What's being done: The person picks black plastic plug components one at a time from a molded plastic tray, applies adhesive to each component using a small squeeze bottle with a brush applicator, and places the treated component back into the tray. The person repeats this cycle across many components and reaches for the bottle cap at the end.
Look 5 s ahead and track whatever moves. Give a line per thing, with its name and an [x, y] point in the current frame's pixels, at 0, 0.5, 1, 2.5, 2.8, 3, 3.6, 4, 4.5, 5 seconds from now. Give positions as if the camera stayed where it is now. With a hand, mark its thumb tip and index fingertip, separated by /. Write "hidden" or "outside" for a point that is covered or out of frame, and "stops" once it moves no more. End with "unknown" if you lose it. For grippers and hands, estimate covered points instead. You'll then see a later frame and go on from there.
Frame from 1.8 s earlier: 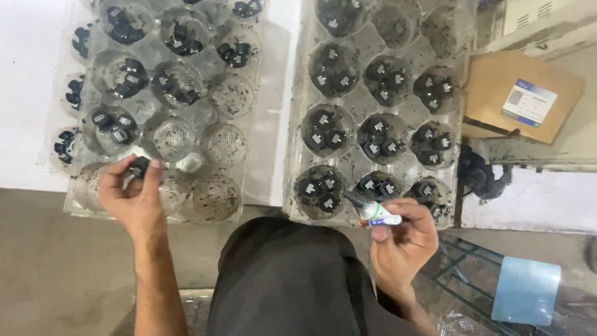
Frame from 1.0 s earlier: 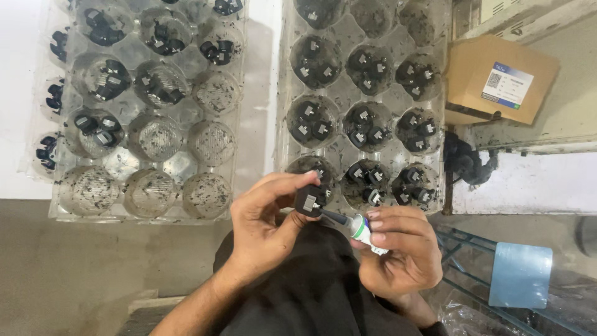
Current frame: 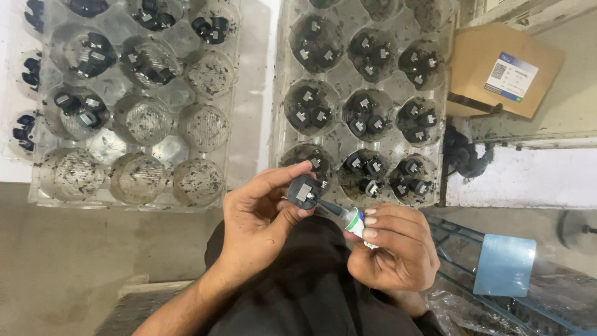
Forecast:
white and green adhesive tube with nozzle: [355, 222] [378, 224] [361, 214] [515, 163] [518, 151] [503, 144] [412, 161] [401, 171] [405, 207] [395, 214]
black plastic plug component: [304, 192] [319, 202] [321, 208] hidden hidden outside stops
black plastic plug component: [88, 118] [88, 118] [88, 118] [88, 118] [88, 118] [88, 118] [135, 123] [193, 131] [341, 180] [339, 180]
left hand: [309, 208]/[306, 166] [314, 217]/[322, 182] [317, 221]/[326, 188] unknown
right hand: [358, 221]/[373, 227] [365, 228]/[396, 230] [355, 209]/[380, 217] [503, 167]/[531, 164] [509, 154]/[533, 154] [494, 146]/[520, 146] [406, 166]/[428, 160] [394, 179]/[417, 172] [399, 211]/[429, 213] [385, 217]/[412, 220]

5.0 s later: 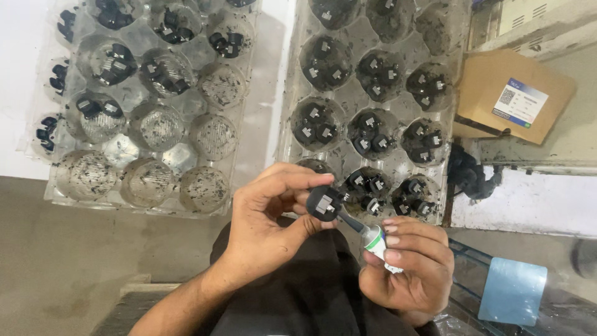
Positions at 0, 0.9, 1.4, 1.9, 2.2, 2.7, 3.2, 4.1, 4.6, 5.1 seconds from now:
white and green adhesive tube with nozzle: [376, 242] [381, 221] [387, 211] [398, 207] [398, 205] [484, 194] [505, 184] [473, 169] [406, 189] [361, 182]
black plastic plug component: [325, 203] [333, 186] [347, 184] [354, 192] [354, 189] [361, 62] [393, 29] [399, 27] stops
left hand: [330, 216]/[330, 179] [336, 204]/[336, 165] [349, 202]/[351, 165] [351, 207]/[359, 176] [347, 201]/[358, 176] [366, 77]/[360, 49] [382, 36]/[399, 20] [115, 99]/[106, 88] [102, 111]/[87, 96] [104, 111]/[93, 101]
right hand: [366, 244]/[392, 250] [372, 221]/[395, 225] [380, 211]/[404, 215] [388, 204]/[413, 211] [389, 203]/[414, 209] [483, 195]/[495, 200] [502, 186]/[519, 188] [468, 168]/[506, 176] [405, 192]/[429, 192] [368, 188]/[377, 176]

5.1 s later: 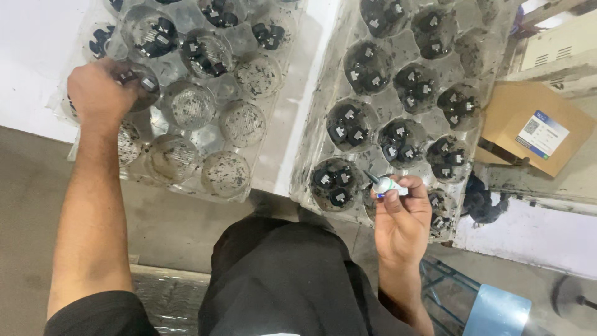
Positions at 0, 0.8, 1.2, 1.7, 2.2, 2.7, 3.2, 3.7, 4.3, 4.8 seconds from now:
white and green adhesive tube with nozzle: [386, 187] [380, 214] [385, 231] [380, 226] [382, 225] [400, 213] [403, 207] [474, 214] [534, 214] [525, 201]
black plastic plug component: [126, 77] [306, 169] [340, 191] [343, 192] [342, 188] [358, 195] [364, 192] [389, 158] [414, 34] [417, 39]
left hand: [136, 84]/[127, 72] [300, 180]/[287, 154] [333, 202]/[332, 175] [334, 210]/[339, 176] [338, 208]/[339, 172] [351, 213]/[358, 183] [357, 206]/[365, 183] [385, 172]/[384, 143] [411, 47]/[404, 29] [381, 9]/outside
right hand: [393, 194]/[403, 183] [371, 221]/[400, 208] [376, 227]/[402, 235] [382, 223]/[399, 229] [378, 219]/[399, 226] [392, 213]/[418, 217] [397, 204]/[421, 210] [467, 213]/[491, 222] [529, 214]/[548, 219] [519, 201]/[540, 208]

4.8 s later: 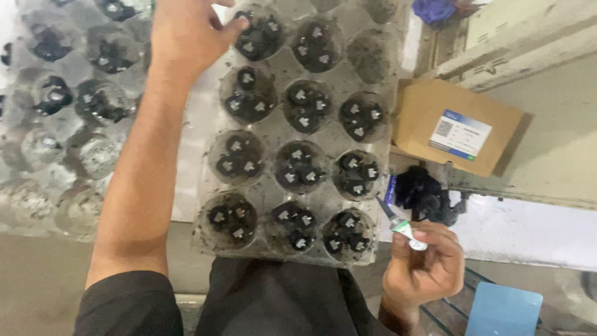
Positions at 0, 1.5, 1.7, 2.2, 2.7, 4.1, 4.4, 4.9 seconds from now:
white and green adhesive tube with nozzle: [403, 229] [225, 307] [220, 313] [228, 311] [228, 309] [231, 308] [235, 300] [250, 290]
black plastic plug component: hidden [176, 250] [181, 265] [195, 267] [202, 259] [194, 266] [199, 260] [211, 258]
left hand: [239, 32]/[221, 18] [183, 257]/[178, 227] [189, 275]/[187, 243] [197, 279]/[203, 244] [208, 278]/[209, 236] [205, 281]/[198, 243] [210, 277]/[201, 239] [210, 279]/[219, 234]
right hand: [397, 229]/[418, 236] [220, 301]/[241, 312] [215, 307]/[235, 320] [223, 303]/[241, 316] [224, 302]/[241, 316] [226, 307]/[246, 318] [233, 297]/[250, 307] [241, 292]/[271, 294]

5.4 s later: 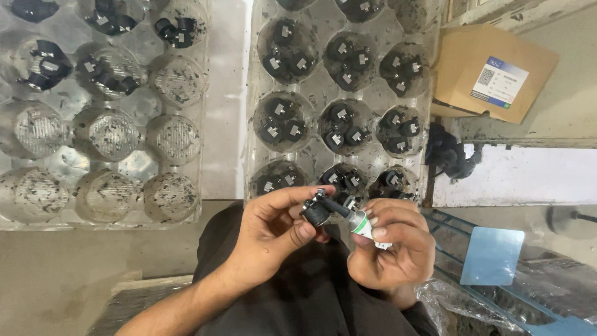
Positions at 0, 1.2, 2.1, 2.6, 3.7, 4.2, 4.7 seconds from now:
white and green adhesive tube with nozzle: [364, 226] [475, 185] [416, 187] [349, 211] [280, 214] [299, 261] [302, 257]
black plastic plug component: [316, 210] hidden outside stops
black plastic plug component: [128, 84] [128, 84] [128, 84] hidden [219, 185] [251, 221] [258, 224]
right hand: [354, 224]/[383, 226] [467, 186]/[490, 188] [420, 181]/[441, 186] [343, 212]/[369, 214] [287, 223]/[285, 235] [292, 264]/[316, 269] [302, 250]/[318, 259]

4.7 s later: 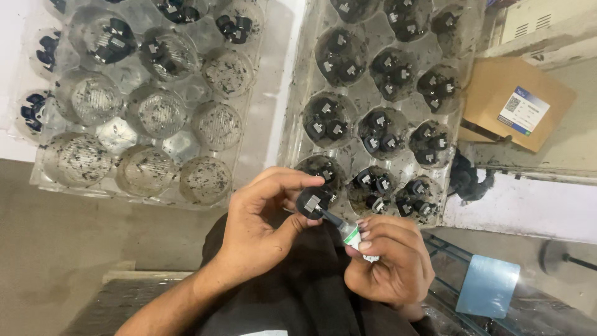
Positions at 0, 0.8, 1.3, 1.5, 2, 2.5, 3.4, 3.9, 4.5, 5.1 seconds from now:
white and green adhesive tube with nozzle: [354, 237] [359, 231] [383, 230] [378, 226] [371, 227] [377, 223] [512, 209] [519, 194] [474, 177] [387, 195]
black plastic plug component: [313, 203] [315, 193] [332, 208] [333, 210] [335, 208] [343, 200] [431, 82] [457, 46] [453, 43] [453, 43]
left hand: [310, 216]/[317, 183] [320, 212]/[323, 172] [327, 223]/[340, 192] [323, 219]/[342, 198] [325, 216]/[347, 199] [327, 203]/[354, 194] unknown
right hand: [353, 231]/[370, 239] [356, 225]/[373, 232] [376, 228]/[401, 232] [377, 228]/[394, 230] [372, 225]/[388, 227] [376, 220]/[390, 223] [512, 212]/[526, 217] [519, 196]/[533, 198] [472, 179]/[483, 180] [388, 191]/[399, 187]

